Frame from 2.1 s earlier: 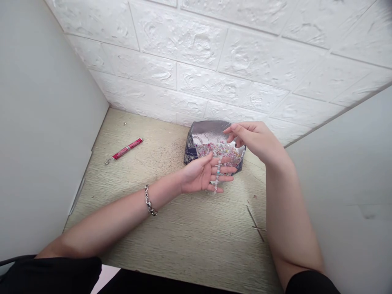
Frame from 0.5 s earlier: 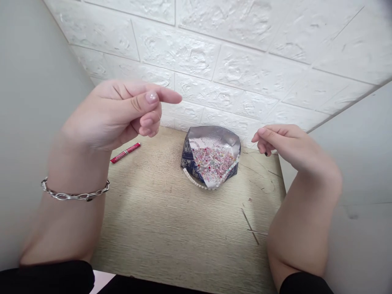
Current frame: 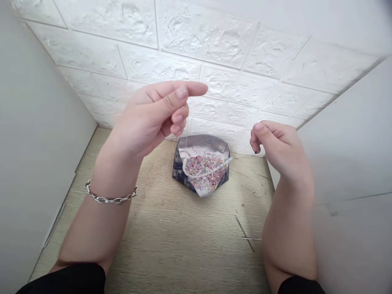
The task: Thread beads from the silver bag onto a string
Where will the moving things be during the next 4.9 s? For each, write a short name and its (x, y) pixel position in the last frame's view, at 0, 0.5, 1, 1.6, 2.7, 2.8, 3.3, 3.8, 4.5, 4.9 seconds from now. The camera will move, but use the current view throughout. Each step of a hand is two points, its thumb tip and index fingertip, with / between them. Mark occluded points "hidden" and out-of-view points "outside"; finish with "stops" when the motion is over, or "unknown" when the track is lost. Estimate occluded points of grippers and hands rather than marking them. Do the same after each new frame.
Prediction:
string of pale beads: (202, 175) (203, 175) (205, 169) (204, 167) (204, 163) stops
left hand: (185, 91)/(209, 91) (198, 128)/(197, 109) (201, 137)/(198, 111) (198, 139)/(196, 112) (208, 141)/(215, 140) (208, 139)/(214, 138) (199, 129)/(206, 129) (170, 100)/(185, 96) (192, 123)/(200, 126) (196, 152)/(195, 147)
right hand: (256, 126)/(256, 148) (227, 139)/(224, 148) (208, 143)/(205, 150) (216, 134)/(211, 136) (209, 137)/(206, 141) (209, 137)/(205, 142) (204, 143)/(205, 147) (208, 148)/(210, 154) (212, 170)/(215, 170) (213, 158)/(210, 161)

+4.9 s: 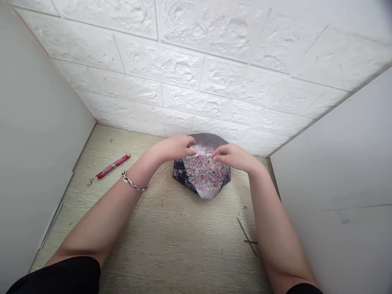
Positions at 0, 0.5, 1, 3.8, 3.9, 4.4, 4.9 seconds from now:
string of pale beads: (205, 163) (218, 158) (211, 159) (199, 166) (199, 166) (191, 153) (205, 162)
left hand: (197, 151)/(196, 146) (220, 158)/(221, 153) (211, 145)/(207, 151) (186, 146)/(184, 142) (184, 146)/(179, 149) (180, 140)/(170, 145) (213, 137)/(212, 154)
right hand: (215, 158)/(212, 161) (224, 141)/(220, 139) (221, 142)/(218, 141) (297, 107)/(270, 101) (256, 119)/(241, 118) (199, 161)/(198, 168) (206, 145)/(205, 150)

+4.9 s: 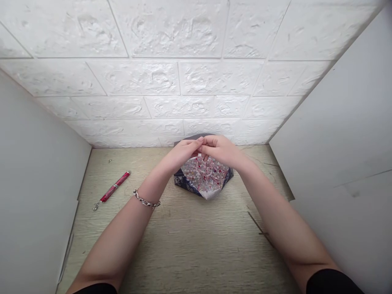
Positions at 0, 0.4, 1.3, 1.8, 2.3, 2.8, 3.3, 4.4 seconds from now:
string of pale beads: (202, 164) (201, 165) (200, 166) (208, 170) (202, 168) (204, 173) (205, 171) (210, 182)
left hand: (204, 138)/(208, 154) (189, 126)/(194, 130) (185, 159)/(186, 157) (218, 155)/(219, 159) (200, 144)/(201, 153) (214, 143)/(207, 167) (205, 161)/(197, 170) (207, 174)/(207, 179)
right hand: (199, 147)/(200, 153) (208, 161)/(208, 166) (231, 113)/(227, 119) (214, 157)/(221, 167) (214, 164)/(214, 172) (207, 164)/(210, 171) (210, 174)/(214, 177) (217, 176)/(215, 177)

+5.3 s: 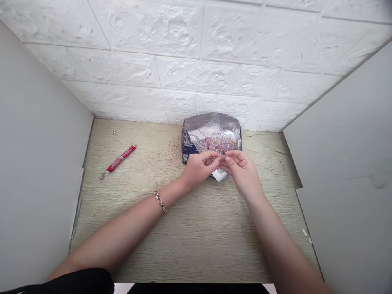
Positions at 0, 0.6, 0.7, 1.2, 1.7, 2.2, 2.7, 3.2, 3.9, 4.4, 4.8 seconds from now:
right hand: (224, 157)/(227, 155) (226, 157)/(228, 155) (226, 157)/(229, 155) (226, 157)/(229, 155) (225, 157)/(228, 156) (222, 160)/(224, 158) (223, 162)/(219, 163) (224, 164)/(221, 166) (225, 163)/(223, 165) (222, 172)/(219, 175) (221, 173)/(218, 175)

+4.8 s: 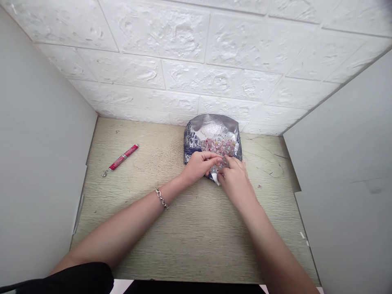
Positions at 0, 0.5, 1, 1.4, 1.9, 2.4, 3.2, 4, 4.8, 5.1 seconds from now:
right hand: (221, 174)/(218, 176) (230, 159)/(228, 157) (225, 161)/(226, 158) (224, 161)/(225, 159) (224, 162)/(225, 159) (225, 162)/(226, 159) (223, 163)/(224, 160) stops

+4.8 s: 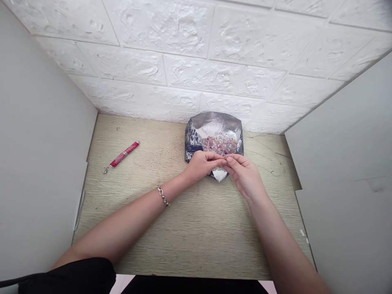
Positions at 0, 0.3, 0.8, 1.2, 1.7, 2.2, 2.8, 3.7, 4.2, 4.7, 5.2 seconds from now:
left hand: (226, 161)/(226, 163) (226, 161)/(225, 163) (226, 160)/(224, 165) (225, 160)/(221, 166) (225, 158)/(224, 161) (223, 154)/(220, 158) (223, 153)/(221, 158) (227, 159)/(224, 163) stops
right hand: (227, 157)/(227, 157) (225, 159)/(225, 158) (225, 161)/(224, 162) (227, 160)/(225, 164) (229, 159)/(226, 163) (220, 166)/(217, 168) (223, 164)/(219, 163) (229, 157)/(228, 156) (229, 157)/(227, 158) (228, 157)/(227, 158) (226, 159)/(222, 159)

